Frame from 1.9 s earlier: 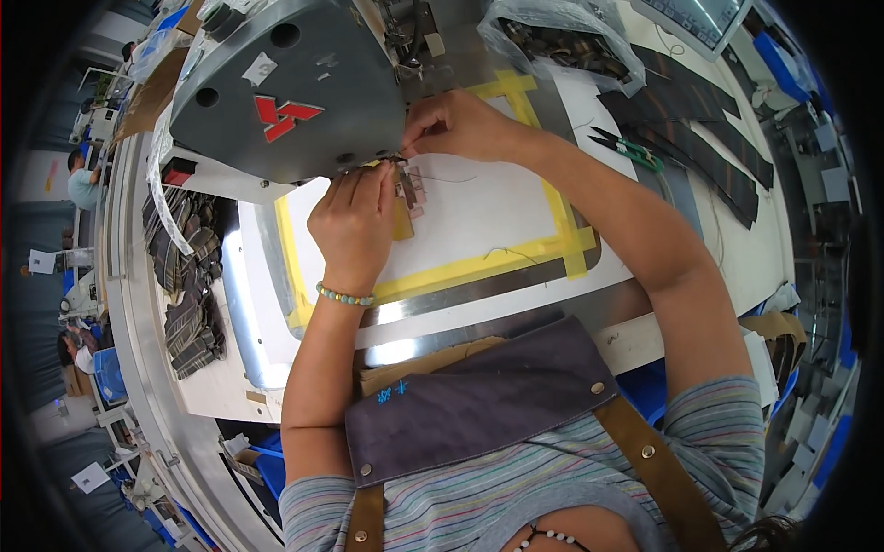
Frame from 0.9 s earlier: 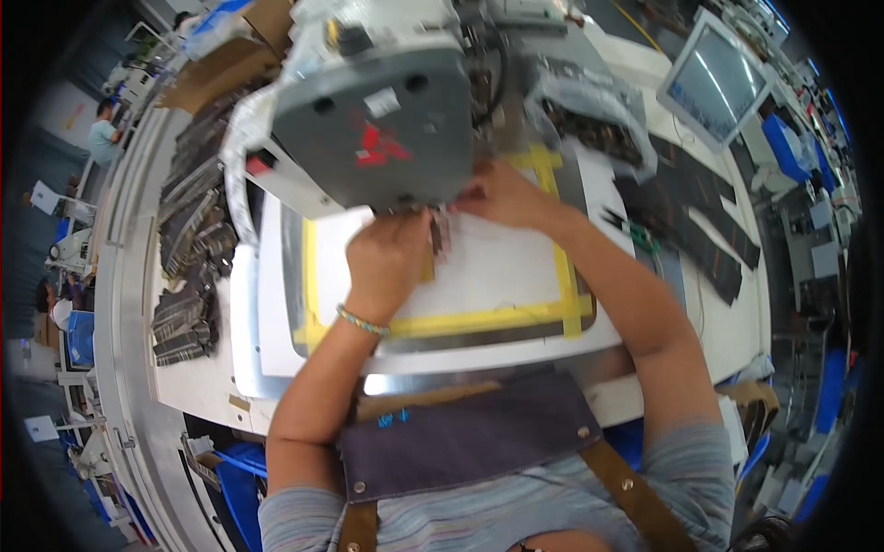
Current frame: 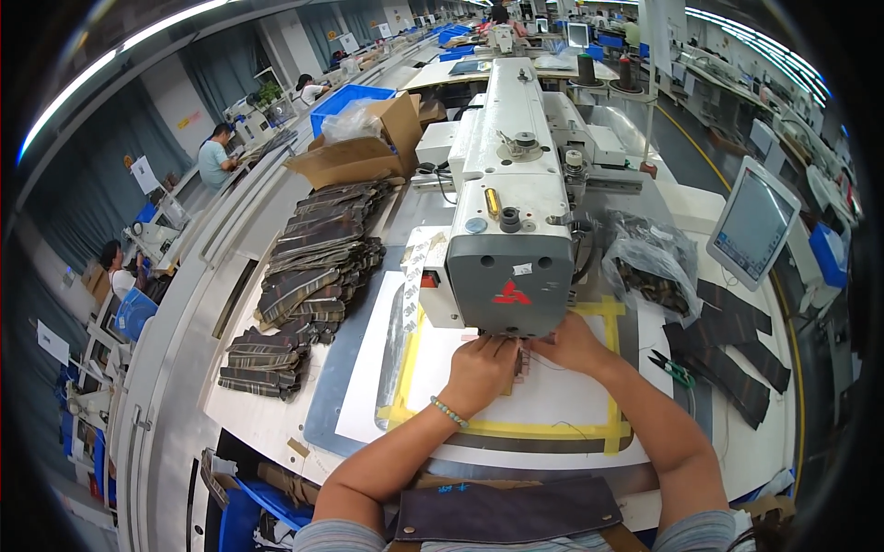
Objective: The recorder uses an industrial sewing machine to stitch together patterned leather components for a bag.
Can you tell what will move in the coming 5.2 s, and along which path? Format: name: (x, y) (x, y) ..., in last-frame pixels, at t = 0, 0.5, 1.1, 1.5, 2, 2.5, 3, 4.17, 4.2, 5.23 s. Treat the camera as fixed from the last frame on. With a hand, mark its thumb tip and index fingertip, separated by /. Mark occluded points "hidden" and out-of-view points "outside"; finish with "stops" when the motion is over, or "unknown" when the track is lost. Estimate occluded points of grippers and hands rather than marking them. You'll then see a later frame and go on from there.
looped plaid, tan and white sewn piece: hidden hidden hidden hidden hidden hidden hidden (738, 536) (738, 536) (787, 481)
left hand: (510, 351)/(513, 341) (516, 345)/(511, 343) (504, 341)/(506, 336) (503, 341)/(499, 337) (511, 335)/(510, 331) (511, 333)/(508, 328) (510, 335)/(507, 332) (500, 342)/(508, 335) (503, 340)/(510, 334) (682, 492)/(731, 422)
right hand: (530, 345)/(524, 331) (528, 346)/(519, 330) (548, 336)/(553, 333) (525, 344)/(518, 333) (527, 337)/(522, 329) (713, 280)/(734, 266) (709, 286)/(735, 281) (519, 371)/(517, 366) (523, 377)/(521, 372) unknown

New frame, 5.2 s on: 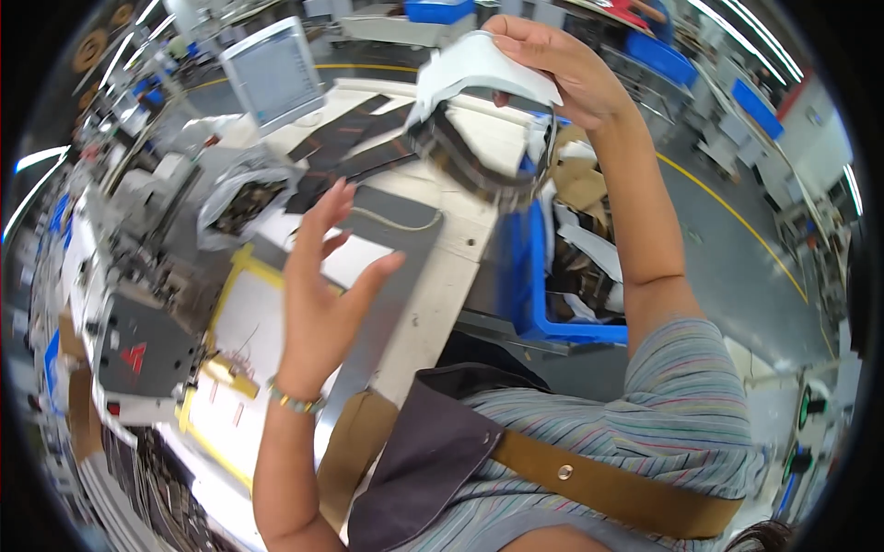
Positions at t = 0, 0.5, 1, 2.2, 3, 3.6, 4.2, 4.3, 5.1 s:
looped plaid, tan and white sewn piece: (483, 117) (382, 250) (375, 231) (309, 281) (293, 300) stops
left hand: (394, 260)/(341, 185) (322, 259)/(338, 260) (356, 250)/(369, 248) (299, 287)/(291, 276) (283, 299)/(270, 287) (284, 301)/(271, 290) (280, 301)/(270, 291) (280, 301)/(270, 292) (260, 297)/(268, 288)
right hand: (496, 43)/(472, 55) (359, 147)/(357, 164) (343, 147)/(345, 157) (294, 258)/(294, 262) (288, 265)/(281, 276) (291, 259)/(285, 275) (289, 259)/(285, 278) (289, 259)/(286, 279) (293, 255)/(288, 271)

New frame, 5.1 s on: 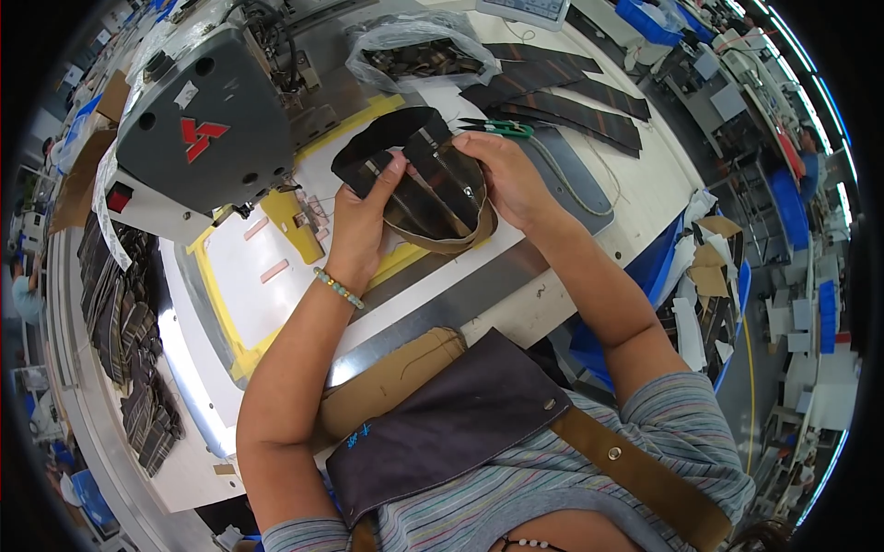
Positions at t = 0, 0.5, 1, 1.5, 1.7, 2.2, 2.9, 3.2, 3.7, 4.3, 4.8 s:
looped plaid, tan and white sewn piece: (417, 179) (415, 178) (415, 177) (415, 177) (415, 177) (411, 178) (454, 147) (445, 156) (440, 165) (683, 187) (712, 472)
left hand: (391, 158)/(399, 154) (330, 147)/(402, 150) (329, 147)/(401, 150) (319, 153)/(401, 149) (319, 153)/(400, 150) (320, 157)/(392, 156) (420, 182)/(427, 185) (437, 168)/(446, 173) (431, 159)/(450, 175) (382, 160)/(399, 155) (370, 141)/(385, 133)
right hand: (458, 142)/(441, 154) (463, 138)/(445, 145) (462, 136)/(446, 145) (460, 141)/(446, 153) (461, 141)/(445, 151) (428, 173)/(417, 172) (441, 166)/(443, 156) (452, 153)/(451, 141) (447, 183)/(445, 159) (646, 200)/(656, 163) (715, 462)/(715, 463)

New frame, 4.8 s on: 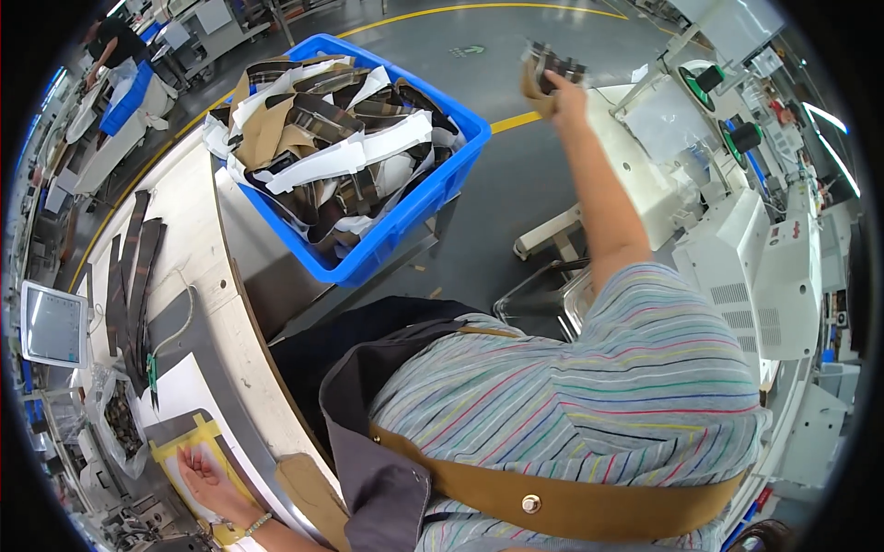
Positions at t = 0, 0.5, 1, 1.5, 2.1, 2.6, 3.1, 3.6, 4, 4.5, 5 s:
looped plaid, tan and white sewn piece: (552, 76) (601, 121) hidden hidden hidden hidden hidden hidden hidden hidden hidden
stack of tan strips: (312, 497) (312, 497) (312, 497) (366, 511) (309, 528) (311, 525) (314, 523) (317, 523) (316, 523) (299, 530) (291, 509)
dark striped fabric strip: (118, 347) (118, 347) (118, 347) (118, 347) (118, 347) (118, 347) (118, 347) (118, 347) (118, 347) (136, 333) (127, 292)
left hand: (180, 466)/(177, 447) (176, 459)/(177, 442) (331, 541)/(290, 545) (391, 518)/(349, 530) (320, 509)/(271, 515) unknown
right hand: (545, 69)/(549, 68) (499, 52)/(495, 41) (242, 500)/(236, 516) (346, 490)/(328, 489) (290, 470)/(250, 483) (241, 487)/(213, 498) (236, 490)/(211, 499) (172, 488)/(177, 487) (107, 269)/(142, 302) (135, 323)/(126, 339) (142, 279)/(120, 294)

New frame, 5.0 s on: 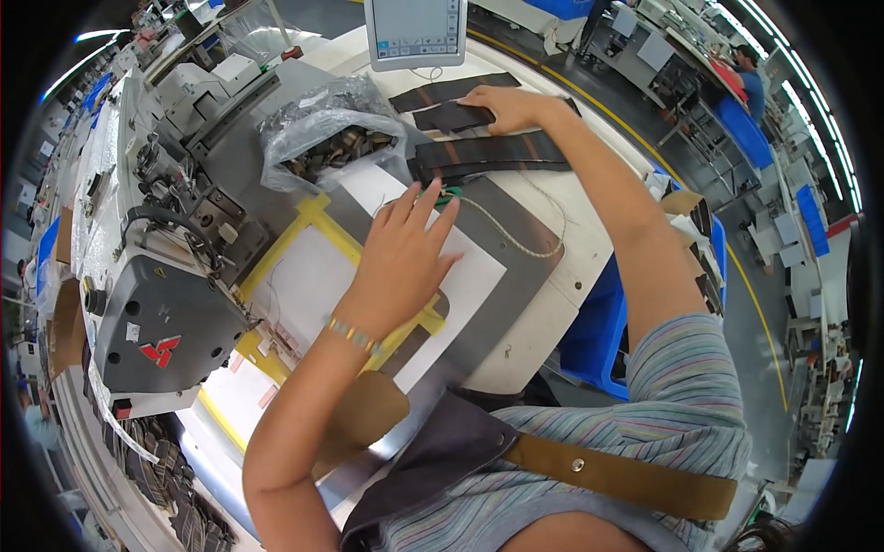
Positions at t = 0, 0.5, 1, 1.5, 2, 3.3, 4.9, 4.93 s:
stack of tan strips: (352, 425) (352, 425) (352, 425) (352, 425) (316, 445) (338, 432) (346, 423) (346, 423)
stack of dark striped strips: (492, 153) (476, 159) (443, 177) (421, 184) stops
dark striped fabric strip: (472, 115) (463, 95) (474, 102) (507, 96) (493, 103) (471, 219) stops
left hand: (452, 255)/(455, 201) (447, 185)/(450, 155) (384, 194)/(379, 172) (437, 350)/(434, 293) (414, 411)/(404, 379) (339, 427)/(323, 406) (310, 466)/(284, 446) (319, 458)/(292, 436)
right hand: (491, 132)/(460, 102) (470, 93)/(446, 82) (465, 112)/(457, 103) (477, 85)/(462, 79) (449, 102)/(435, 95) (391, 75)/(381, 78) (372, 408)/(348, 385) (371, 408)/(348, 386)

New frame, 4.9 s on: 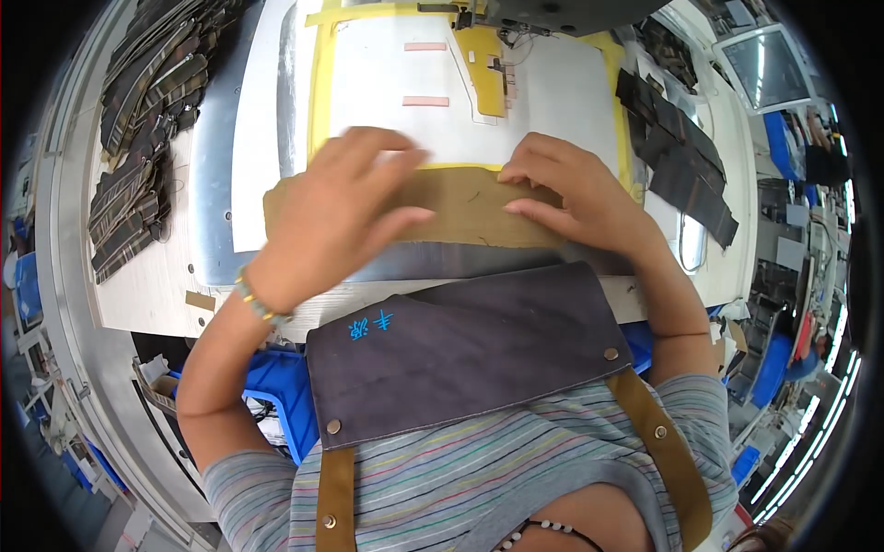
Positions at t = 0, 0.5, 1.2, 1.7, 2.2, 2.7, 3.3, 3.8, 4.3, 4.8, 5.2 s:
stack of tan strips: (445, 206) (433, 224) (419, 228) (419, 216) stops
single tan strip: hidden (468, 206) (480, 222) (310, 270) (378, 96) (357, 99) (365, 88) (353, 93) stops
left hand: (398, 213)/(404, 163) (462, 214)/(467, 171) (462, 198)/(471, 187) (326, 206)/(332, 212) (416, 61)/(406, 66) (414, 63)/(402, 63) (402, 69)/(396, 53) (374, 149)/(389, 100) (133, 203)/(129, 179) (133, 176)/(132, 165) (136, 185)/(129, 192)
right hand: (513, 217)/(509, 177) (504, 196)/(500, 177) (518, 211)/(515, 202) (529, 116)/(532, 59) (548, 69)/(543, 47) (542, 86)/(535, 76) (505, 141)/(487, 106) (520, 142)/(500, 107) (546, 116)/(527, 86) (559, 101)/(541, 79) (551, 102)/(536, 86)

